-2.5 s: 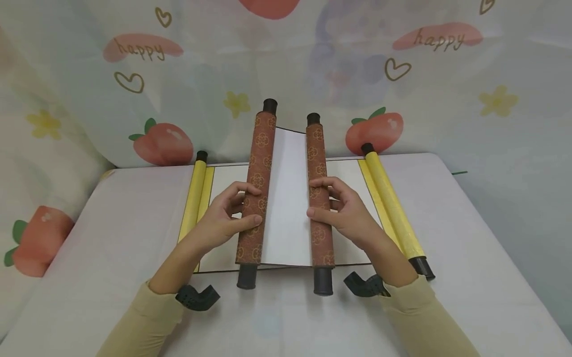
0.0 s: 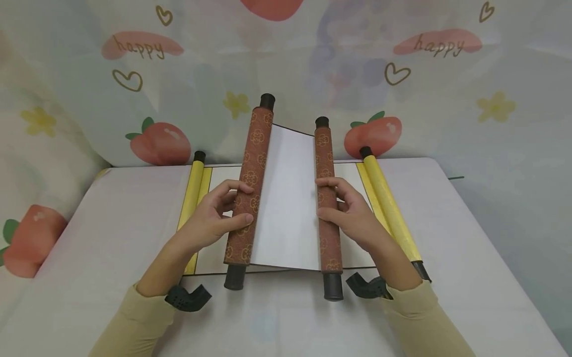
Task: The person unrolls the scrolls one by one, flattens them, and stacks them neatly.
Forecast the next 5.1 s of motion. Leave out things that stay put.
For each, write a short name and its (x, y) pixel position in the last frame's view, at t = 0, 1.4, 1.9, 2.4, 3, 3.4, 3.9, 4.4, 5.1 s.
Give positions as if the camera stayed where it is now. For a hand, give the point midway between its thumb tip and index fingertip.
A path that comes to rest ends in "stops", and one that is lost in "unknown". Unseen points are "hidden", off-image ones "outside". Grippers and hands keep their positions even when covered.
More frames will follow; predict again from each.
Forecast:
left hand: (263, 204) (261, 203) (260, 202) (258, 201) (259, 201) (259, 201) (257, 199) (255, 198) (244, 194)
right hand: (328, 197) (331, 195) (335, 193) (337, 191) (340, 191) (343, 190) (339, 194) stops

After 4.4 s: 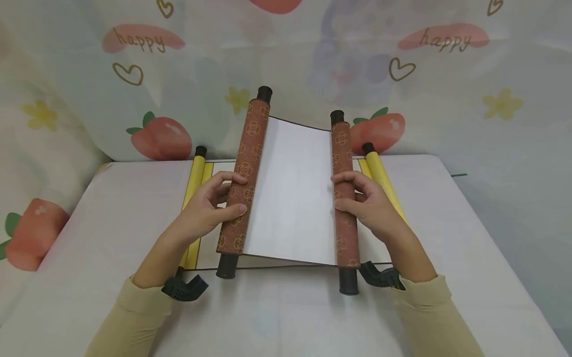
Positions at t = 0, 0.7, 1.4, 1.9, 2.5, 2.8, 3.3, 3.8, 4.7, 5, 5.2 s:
left hand: (257, 195) (246, 190) (243, 190) (243, 190) (240, 189) (240, 189) (237, 187) stops
right hand: (343, 192) (341, 193) (350, 191) (348, 190) (353, 189) (354, 190) (354, 187) (360, 185) (362, 181) (367, 179) (370, 177)

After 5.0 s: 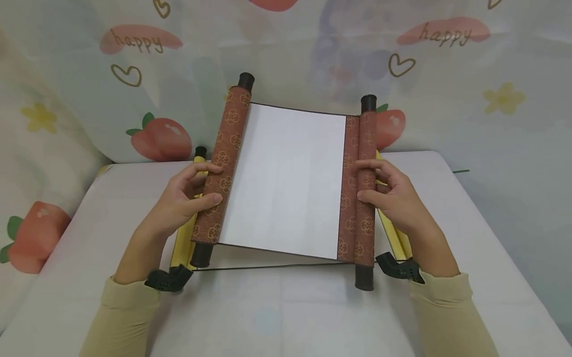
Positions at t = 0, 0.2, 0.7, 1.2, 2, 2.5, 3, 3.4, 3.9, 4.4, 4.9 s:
brown patterned scroll: (292, 179) (294, 179) (294, 178) (294, 179) (296, 186) (297, 196) (297, 191) stops
left hand: (232, 185) (232, 184) (231, 185) (233, 187) (231, 186) (233, 200) (230, 198) (228, 195) (226, 197) (227, 196) (222, 196)
right hand: (366, 177) (370, 175) (373, 174) (373, 174) (382, 173) (384, 177) (385, 177) (387, 176) stops

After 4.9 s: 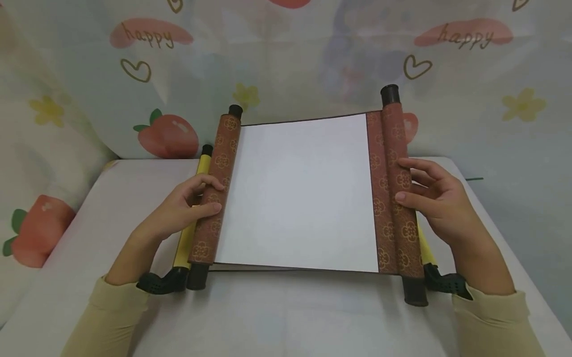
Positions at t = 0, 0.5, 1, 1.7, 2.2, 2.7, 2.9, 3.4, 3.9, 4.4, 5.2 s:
left hand: (231, 197) (230, 196) (230, 198) (227, 196) (219, 194) (219, 193) (219, 194) (214, 190) (217, 193) (211, 190) (210, 191)
right hand: (406, 178) (407, 179) (406, 178) (407, 178) (408, 177) (409, 177) (409, 177) (413, 176) (415, 176) (419, 175) (424, 175)

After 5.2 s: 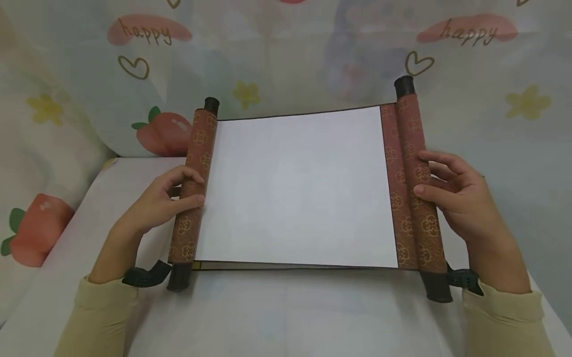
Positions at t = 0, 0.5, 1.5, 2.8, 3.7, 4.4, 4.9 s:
left hand: (214, 191) (213, 194) (219, 197) (214, 196) (206, 199) (190, 191) (194, 192)
right hand: (429, 172) (431, 171) (437, 169) (445, 167) stops

